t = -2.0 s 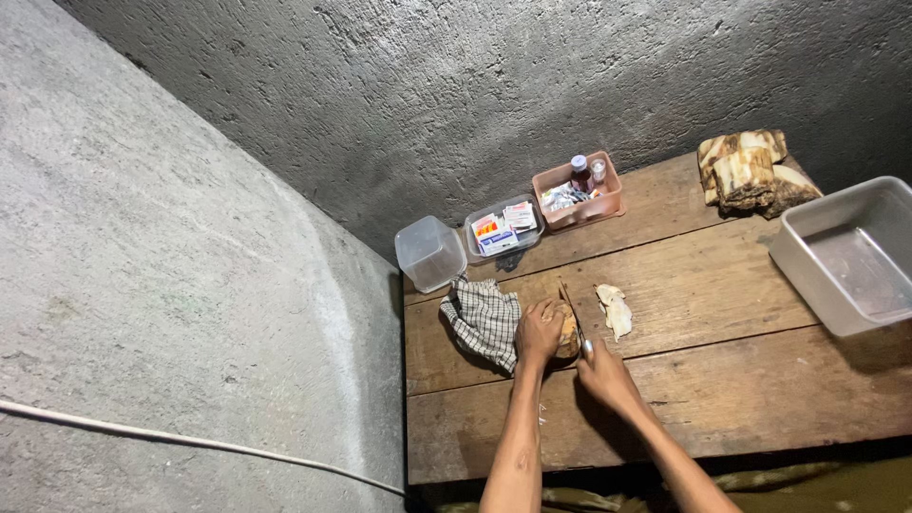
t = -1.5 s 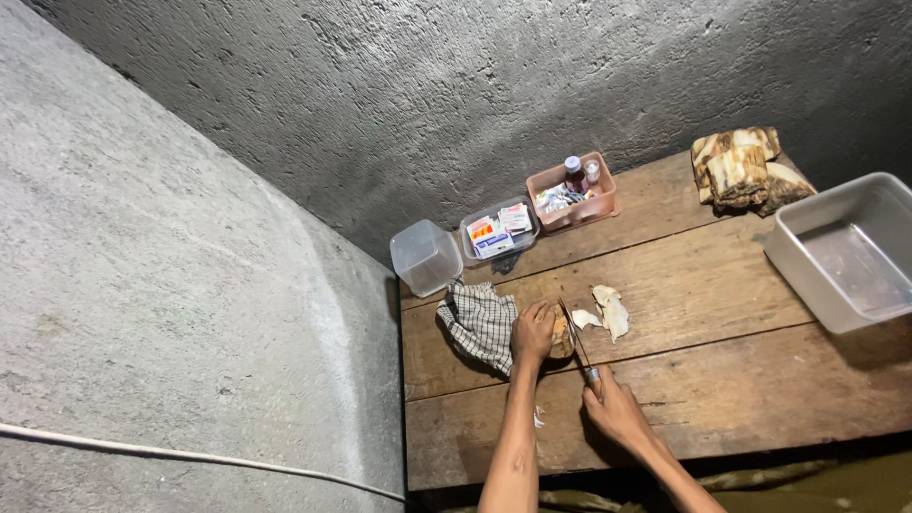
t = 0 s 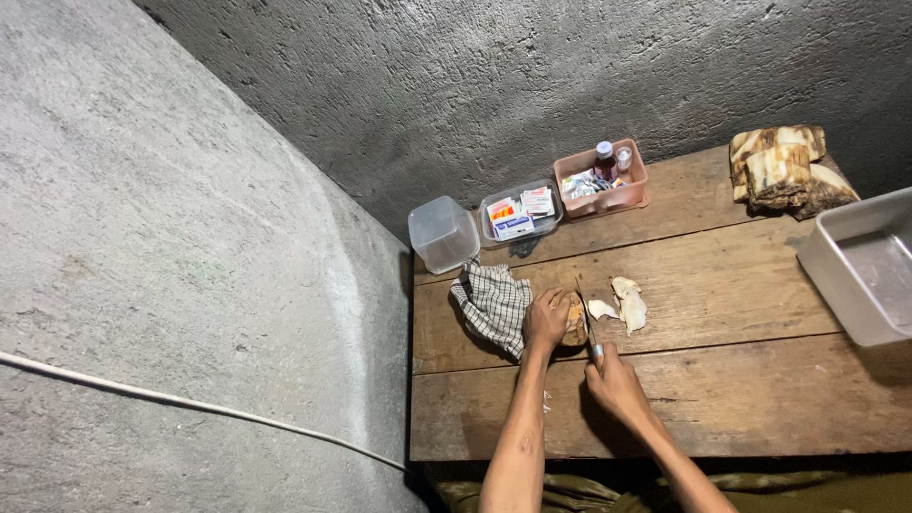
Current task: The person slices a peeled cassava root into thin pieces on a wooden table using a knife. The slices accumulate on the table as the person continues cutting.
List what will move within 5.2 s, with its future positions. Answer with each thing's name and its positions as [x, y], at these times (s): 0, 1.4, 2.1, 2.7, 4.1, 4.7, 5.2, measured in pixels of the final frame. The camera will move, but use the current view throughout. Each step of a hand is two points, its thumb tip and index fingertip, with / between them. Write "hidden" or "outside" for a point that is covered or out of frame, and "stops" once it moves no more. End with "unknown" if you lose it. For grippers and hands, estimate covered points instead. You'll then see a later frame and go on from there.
kitchen knife: [590, 328] [585, 326] [583, 315] [586, 313] [585, 309] [585, 304] [594, 329]
right hand: [591, 365]/[602, 359] [588, 364]/[600, 358] [583, 350]/[597, 343] [584, 351]/[599, 345] [588, 347]/[600, 337] [587, 341]/[597, 324] [600, 371]/[612, 368]

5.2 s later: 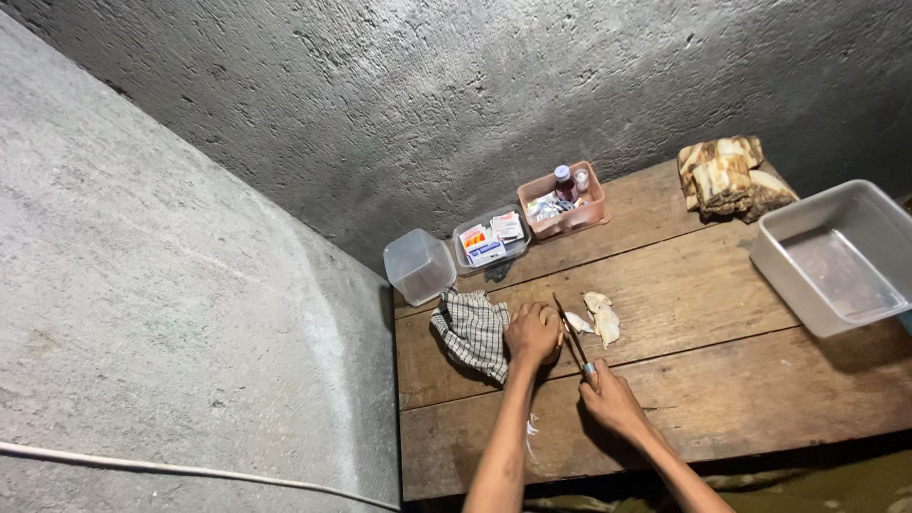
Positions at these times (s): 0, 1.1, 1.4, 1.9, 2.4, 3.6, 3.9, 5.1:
kitchen knife: [576, 342] [566, 313] [575, 332] [568, 322] [570, 326] [573, 337] [567, 316] [570, 318]
right hand: [585, 383]/[596, 379] [566, 348]/[579, 339] [577, 371]/[588, 366] [570, 360]/[578, 351] [576, 365]/[582, 346] [578, 377]/[591, 369] [570, 355]/[579, 343] [570, 354]/[576, 346]

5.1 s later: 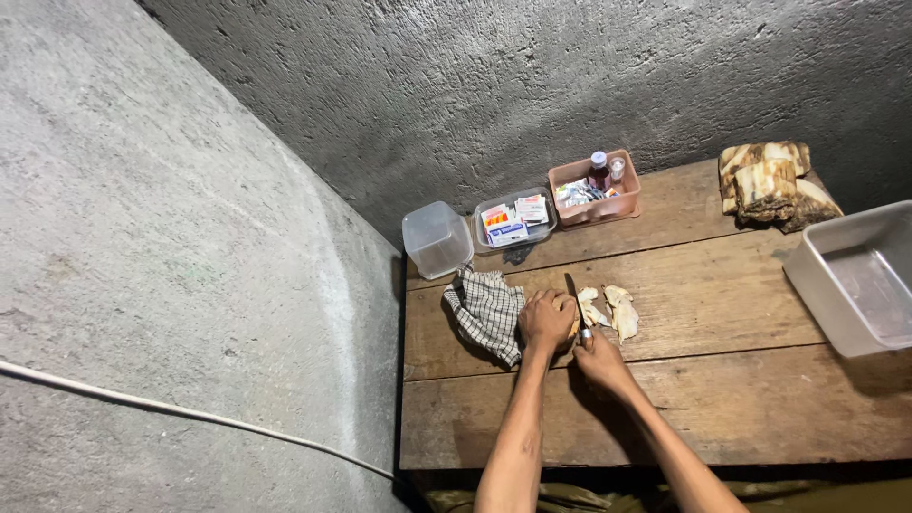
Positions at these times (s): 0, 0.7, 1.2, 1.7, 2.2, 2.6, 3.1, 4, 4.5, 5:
kitchen knife: [580, 313] [591, 330] [580, 311] [581, 307] [580, 311] [586, 328] [577, 310] [585, 325] [588, 323] [581, 311]
right hand: [577, 349]/[583, 342] [595, 373]/[608, 372] [582, 348]/[593, 339] [584, 345]/[595, 342] [585, 347]/[593, 342] [592, 370]/[604, 365] [581, 349]/[594, 337] [588, 364]/[596, 358] [593, 366]/[605, 362] [585, 350]/[595, 340]

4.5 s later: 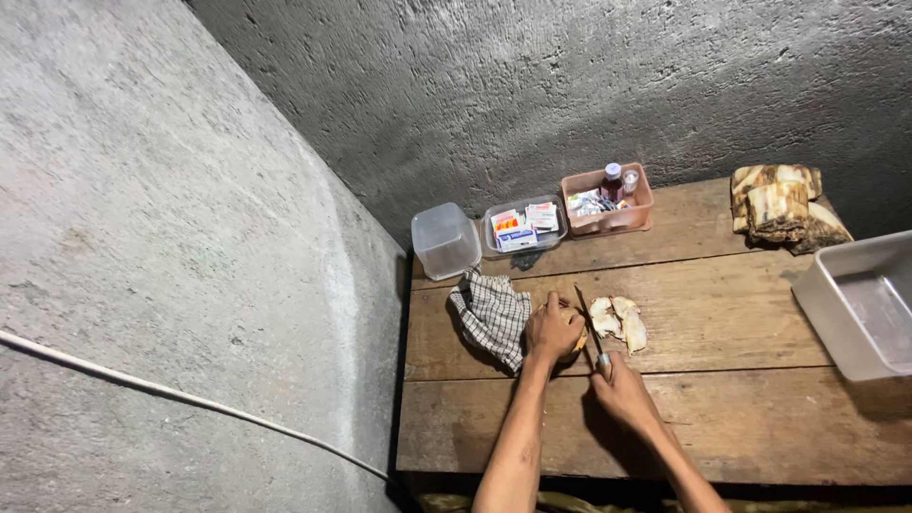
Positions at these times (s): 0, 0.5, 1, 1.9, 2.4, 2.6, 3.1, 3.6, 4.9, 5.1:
left hand: [578, 315]/[563, 299] [579, 315]/[561, 299] [580, 315]/[562, 299] [581, 314]/[560, 297] [578, 316]/[561, 298] [581, 322]/[567, 310] [576, 321]/[566, 312] [577, 319]/[564, 311] [575, 322]/[569, 318] [575, 322]/[570, 318]
right hand: [597, 375]/[610, 372] [590, 358]/[601, 349] [590, 358]/[601, 352] [594, 369]/[602, 356] [589, 360]/[602, 348] [599, 371]/[611, 363] [593, 361]/[600, 349] [600, 373]/[608, 362] [601, 380]/[612, 373] [591, 360]/[604, 350]

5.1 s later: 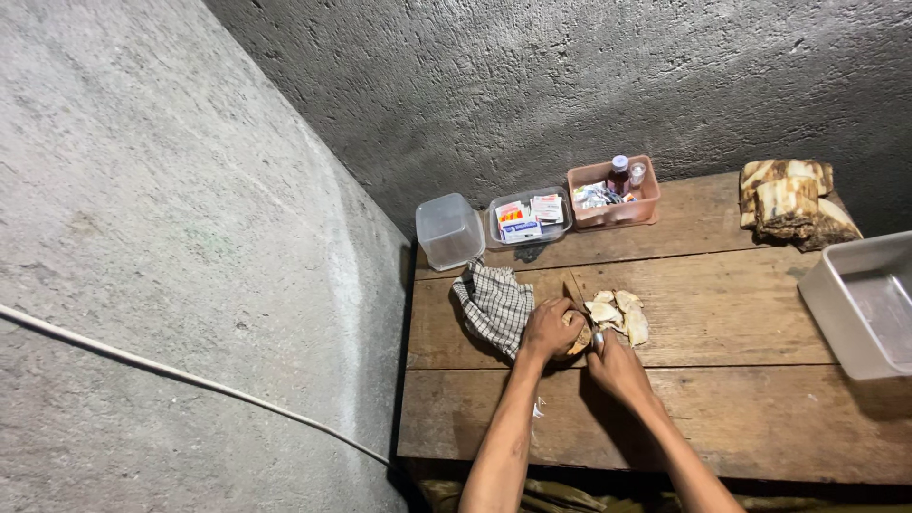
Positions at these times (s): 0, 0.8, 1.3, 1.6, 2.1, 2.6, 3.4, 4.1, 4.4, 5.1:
kitchen knife: [589, 315] [599, 337] [589, 317] [596, 334] [601, 347] [589, 319] [593, 328] [594, 335] stops
left hand: [578, 315]/[572, 311] [575, 311]/[571, 309] [576, 313]/[572, 308] [576, 313]/[570, 309] [575, 310]/[570, 306] [575, 309]/[569, 305] [578, 309]/[571, 305] [566, 308]/[562, 305] [561, 300]/[552, 299] [561, 300]/[551, 299]
right hand: [592, 353]/[606, 344] [605, 382]/[615, 372] [595, 359]/[606, 353] [600, 376]/[610, 372] [603, 394]/[613, 390] [589, 359]/[602, 354] [592, 369]/[602, 361] [604, 376]/[610, 371] [594, 381]/[604, 373] [590, 379]/[603, 377]

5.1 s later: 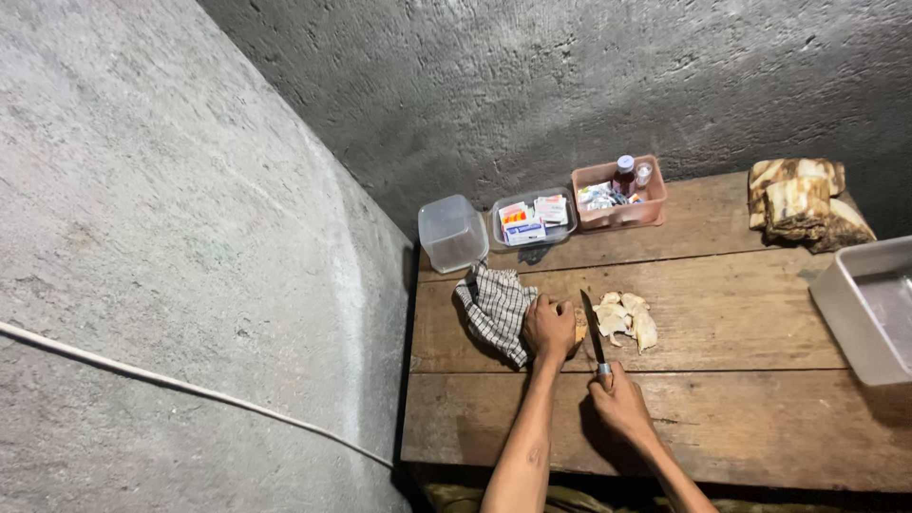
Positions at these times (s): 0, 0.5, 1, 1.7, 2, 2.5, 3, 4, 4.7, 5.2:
kitchen knife: [596, 341] [590, 322] [592, 335] [589, 335] [586, 330] [596, 334] [582, 333] [586, 326] [586, 337] [587, 338]
right hand: [595, 382]/[607, 380] [589, 363]/[597, 353] [590, 377]/[601, 372] [587, 375]/[596, 374] [582, 366]/[594, 366] [597, 376]/[610, 362] [591, 377]/[604, 363] [593, 369]/[606, 357] [595, 383]/[608, 369] [595, 384]/[607, 372]

